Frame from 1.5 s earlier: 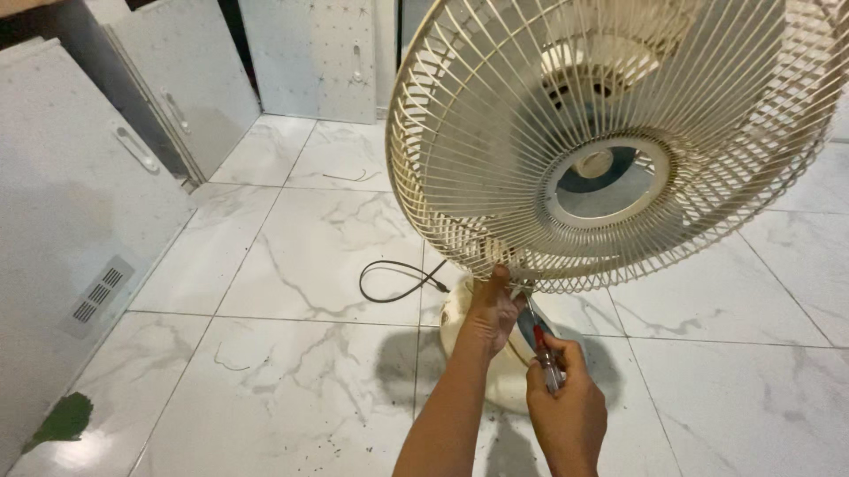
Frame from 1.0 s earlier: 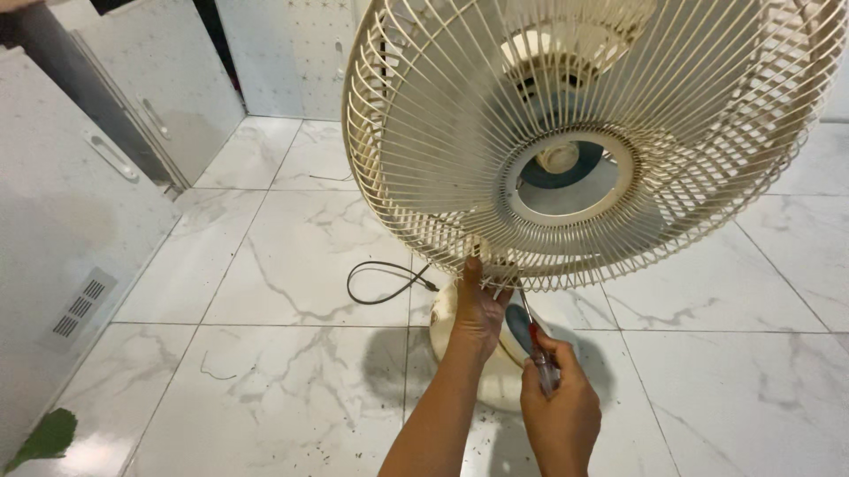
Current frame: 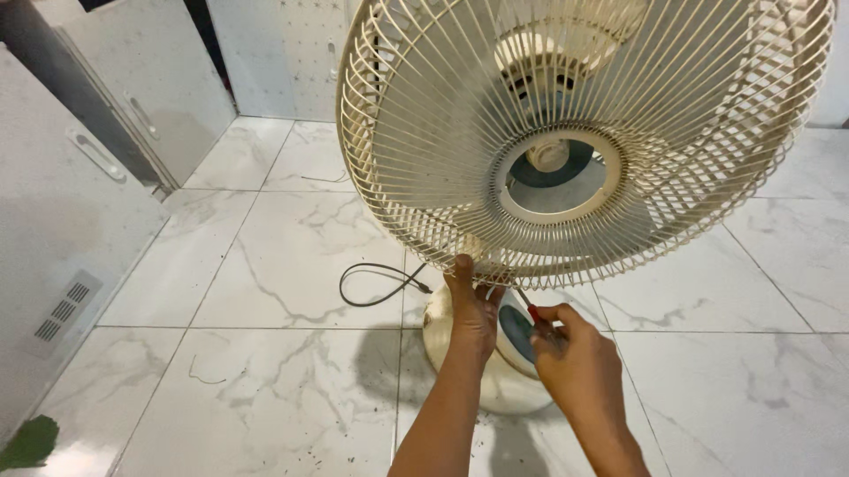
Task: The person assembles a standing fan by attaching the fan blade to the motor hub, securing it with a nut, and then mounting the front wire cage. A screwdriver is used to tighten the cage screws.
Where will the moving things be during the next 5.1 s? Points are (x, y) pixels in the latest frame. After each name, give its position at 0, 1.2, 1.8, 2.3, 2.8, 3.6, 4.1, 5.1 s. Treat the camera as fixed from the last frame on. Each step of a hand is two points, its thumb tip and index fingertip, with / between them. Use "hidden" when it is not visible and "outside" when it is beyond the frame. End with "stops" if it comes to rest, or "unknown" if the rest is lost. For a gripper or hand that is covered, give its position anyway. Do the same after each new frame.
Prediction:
cream standing fan: (553, 172) (557, 168) (558, 175) (578, 167) (576, 169) (555, 176) (544, 181) (541, 181)
red-handled screwdriver: (535, 315) (569, 301) (509, 329) (494, 332) (493, 334) (537, 347) (589, 328) (679, 299)
left hand: (461, 262)/(461, 255) (471, 267)/(460, 256) (371, 240)/(403, 220) (430, 268)/(431, 224) (448, 282)/(440, 224) (418, 263)/(423, 222) (535, 279)/(499, 261) (561, 268)/(589, 288)
right hand: (537, 339)/(540, 315) (575, 321)/(575, 300) (513, 354)/(517, 330) (495, 356)/(499, 327) (514, 345)/(503, 348) (543, 370)/(542, 362) (593, 345)/(585, 337) (682, 323)/(673, 302)

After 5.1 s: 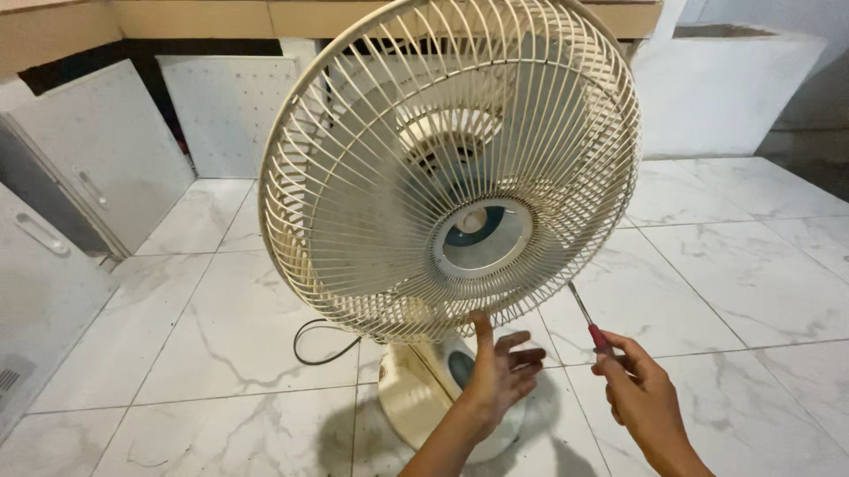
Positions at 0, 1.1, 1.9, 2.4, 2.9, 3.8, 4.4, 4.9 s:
cream standing fan: (475, 232) (453, 238) (438, 241) (441, 248) (467, 246) (475, 229) (465, 220) (469, 218)
red-handled screwdriver: (597, 337) (581, 338) (605, 337) (624, 320) (619, 330) (677, 244) (661, 164) (662, 107)
left hand: (488, 315)/(523, 330) (657, 208)/(683, 98) (615, 238)/(646, 120) (614, 243)/(646, 122) (605, 205)/(623, 70) (567, 182)/(588, 28) (517, 137)/outside (524, 136)/outside
right hand: (599, 360)/(594, 340) (579, 357)/(578, 343) (600, 363)/(602, 339) (628, 339)/(620, 320) (625, 350)/(620, 329) (687, 260)/(668, 244) (656, 198)/(659, 158) (663, 139)/(655, 102)

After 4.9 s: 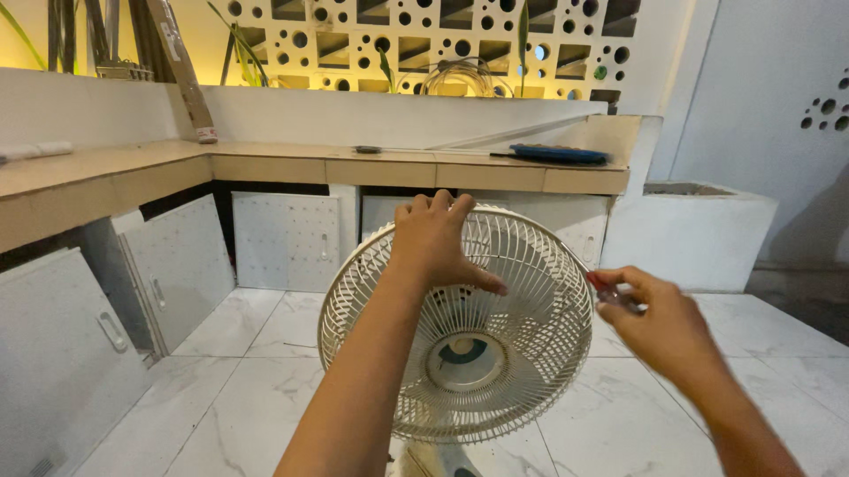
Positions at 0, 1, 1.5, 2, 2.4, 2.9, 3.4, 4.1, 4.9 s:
cream standing fan: (462, 355) (444, 354) (466, 353) stops
red-handled screwdriver: (597, 282) (497, 389) (489, 373) (485, 422) (463, 399) (458, 370) (445, 386) (514, 404) (468, 439)
left hand: (500, 300)/(466, 205) (445, 286)/(410, 227) (454, 342)/(430, 250) (462, 341)/(438, 247) (459, 343)/(437, 249) (450, 346)/(444, 272) (432, 330)/(444, 272) (440, 375)/(452, 347) (456, 418)/(447, 413)
right hand: (599, 305)/(593, 278) (510, 405)/(498, 353) (501, 377)/(515, 334) (499, 428)/(506, 376) (475, 401)/(485, 363) (476, 374)/(488, 325) (462, 393)/(474, 346) (497, 392)/(503, 364) (459, 441)/(461, 422)

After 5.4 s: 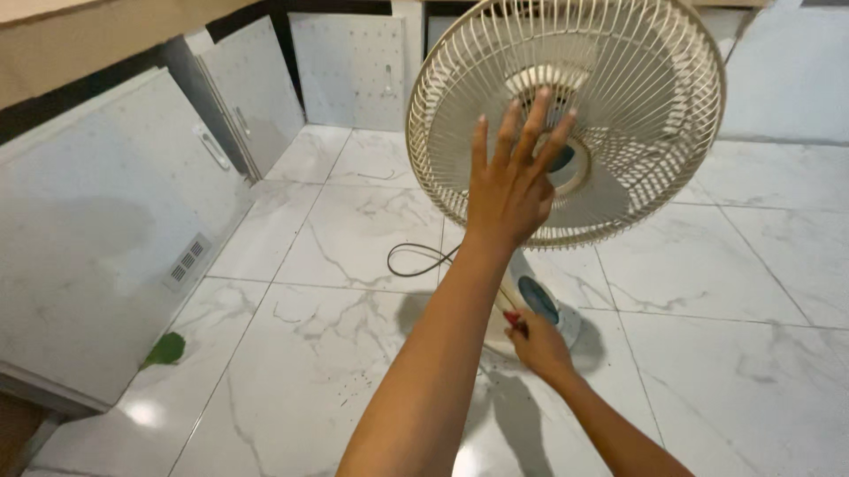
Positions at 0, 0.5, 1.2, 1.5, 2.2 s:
red-handled screwdriver: (513, 319) (538, 168) (503, 371) (507, 397) (495, 412)
left hand: (535, 176)/(571, 115) (532, 180)/(546, 133) (493, 395)/(501, 354) (505, 433)/(512, 395) (532, 204)/(554, 166)
right hand: (508, 324)/(512, 312) (548, 162)/(551, 149) (502, 371)/(505, 363) (504, 416)/(499, 404) (553, 208)/(575, 154)

